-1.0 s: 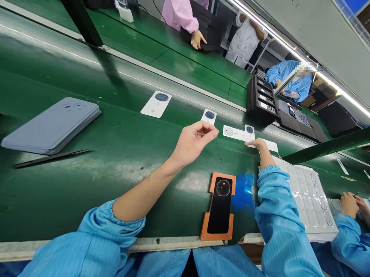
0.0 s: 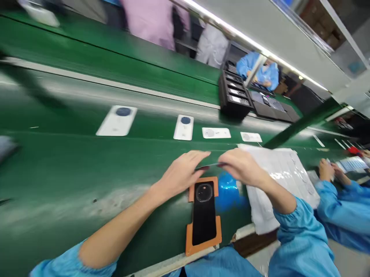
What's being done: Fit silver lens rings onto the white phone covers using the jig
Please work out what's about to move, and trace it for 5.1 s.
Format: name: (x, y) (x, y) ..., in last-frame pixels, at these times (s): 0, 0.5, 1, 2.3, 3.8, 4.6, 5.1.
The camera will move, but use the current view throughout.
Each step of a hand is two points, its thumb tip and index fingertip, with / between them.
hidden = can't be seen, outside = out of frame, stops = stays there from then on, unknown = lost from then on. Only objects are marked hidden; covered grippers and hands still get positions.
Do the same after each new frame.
white phone cover: (212, 165) (194, 151) (176, 136) (189, 147) (180, 148) (208, 209) (205, 212)
silver lens ring: hidden hidden (302, 178) (203, 192) stops
right hand: (223, 160)/(220, 161) (305, 176)/(306, 175) (299, 176)/(304, 178) (209, 169)/(209, 169) (238, 180)/(238, 184) (220, 202)/(208, 195) (216, 203)/(204, 193)

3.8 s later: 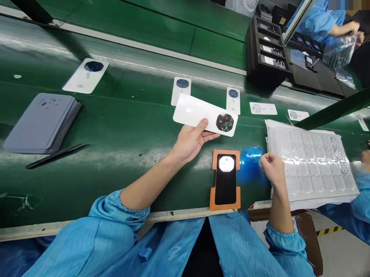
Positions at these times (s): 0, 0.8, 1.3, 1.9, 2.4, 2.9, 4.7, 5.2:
white phone cover: (205, 115) (231, 180) (227, 181) (226, 179) (247, 157) (261, 159) (256, 104) (256, 104)
white phone cover: (233, 100) (233, 100) (233, 100) (233, 100) (233, 100) (233, 100) (237, 129) (220, 113)
left hand: (211, 119)/(213, 115) (218, 176)/(231, 169) (218, 175)/(223, 168) (215, 184)/(223, 174) (236, 161)/(238, 156) (245, 159)/(247, 162) (233, 135)/(226, 141) (219, 123)/(216, 121)
right hand: (261, 158)/(261, 162) (242, 175)/(230, 167) (237, 175)/(226, 164) (238, 184)/(229, 168) (253, 160)/(257, 158) (256, 158)/(260, 156) (288, 135)/(290, 135) unknown

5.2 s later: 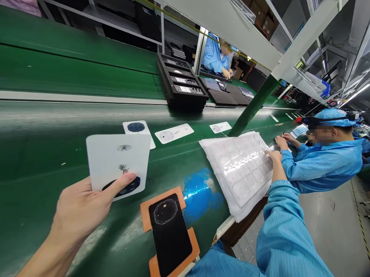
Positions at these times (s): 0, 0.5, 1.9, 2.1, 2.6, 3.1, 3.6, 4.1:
white phone cover: (119, 164) outside (146, 179) (153, 180) (164, 179) (92, 175) (174, 231) (174, 233)
silver lens ring: hidden (256, 149) (157, 217) (157, 217) (157, 217) (157, 217) hidden hidden
left hand: (129, 173)/(126, 171) (54, 163)/(47, 153) (140, 188)/(163, 176) (144, 189)/(164, 175) (151, 191)/(164, 173) (108, 184)/(122, 170) (157, 239)/(172, 217) (154, 236)/(165, 217)

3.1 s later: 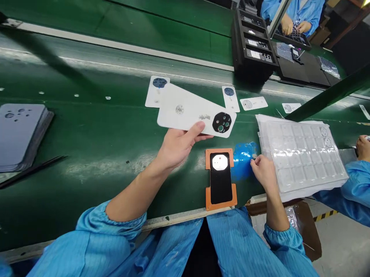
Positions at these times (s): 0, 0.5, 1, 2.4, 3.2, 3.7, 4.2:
white phone cover: (195, 112) (226, 177) (225, 178) (221, 180) (248, 167) (244, 168) (253, 164)
left hand: (205, 122)/(209, 116) (214, 176)/(225, 167) (212, 173)/(219, 165) (211, 195)/(219, 176) (242, 167)/(245, 169) (242, 165)/(246, 168) (242, 163)/(244, 166)
right hand: (254, 161)/(256, 168) (237, 172)/(224, 165) (234, 171)/(223, 165) (236, 187)/(223, 175) (254, 157)/(246, 150) unknown

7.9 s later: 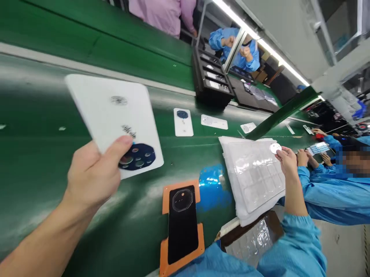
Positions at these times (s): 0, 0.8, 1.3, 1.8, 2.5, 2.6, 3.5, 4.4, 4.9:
white phone cover: (120, 123) (123, 117) (171, 148) (186, 164) (186, 164) (188, 164) (153, 184) (186, 223) (185, 220)
silver lens ring: (276, 148) (183, 197) stops
left hand: (135, 134)/(137, 130) (155, 136)/(147, 136) (180, 155)/(183, 158) (186, 169)/(199, 162) (185, 171)/(198, 157) (186, 171)/(198, 157) (157, 193)/(167, 182) (172, 226)/(184, 206) (169, 238)/(183, 211)
right hand: (282, 146)/(282, 145) (186, 210)/(171, 206) (199, 173)/(196, 170) (202, 162)/(200, 164) (201, 161)/(198, 163) (201, 161)/(198, 162) (226, 184)/(227, 190) (198, 210)/(184, 201) (202, 222)/(187, 205)

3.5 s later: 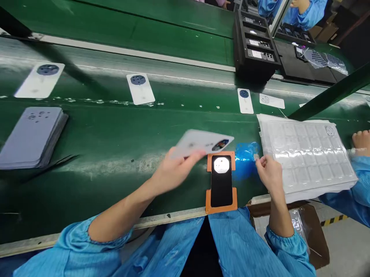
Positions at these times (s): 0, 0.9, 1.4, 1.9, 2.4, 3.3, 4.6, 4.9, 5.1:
white phone cover: (201, 144) (223, 183) (222, 180) (250, 160) (257, 152) (239, 96) stops
white phone cover: (245, 101) (245, 101) (245, 101) (245, 101) (245, 101) (245, 101) (204, 107) (191, 96) (191, 95)
silver lens ring: (330, 131) (330, 131) (330, 131) (330, 131) (330, 131) hidden hidden hidden (229, 170)
left hand: (204, 152)/(210, 146) (213, 182)/(222, 171) (211, 190)/(221, 175) (233, 167)/(233, 161) (236, 154)/(235, 159) (193, 103)/(193, 109) (214, 116)/(213, 118) (205, 107)/(208, 109) (207, 110)/(208, 110)
right hand: (259, 162)/(260, 167) (233, 177)/(221, 166) (235, 187)/(224, 170) (258, 160)/(257, 159) (251, 157)/(254, 153) (265, 105)/(270, 104) unknown

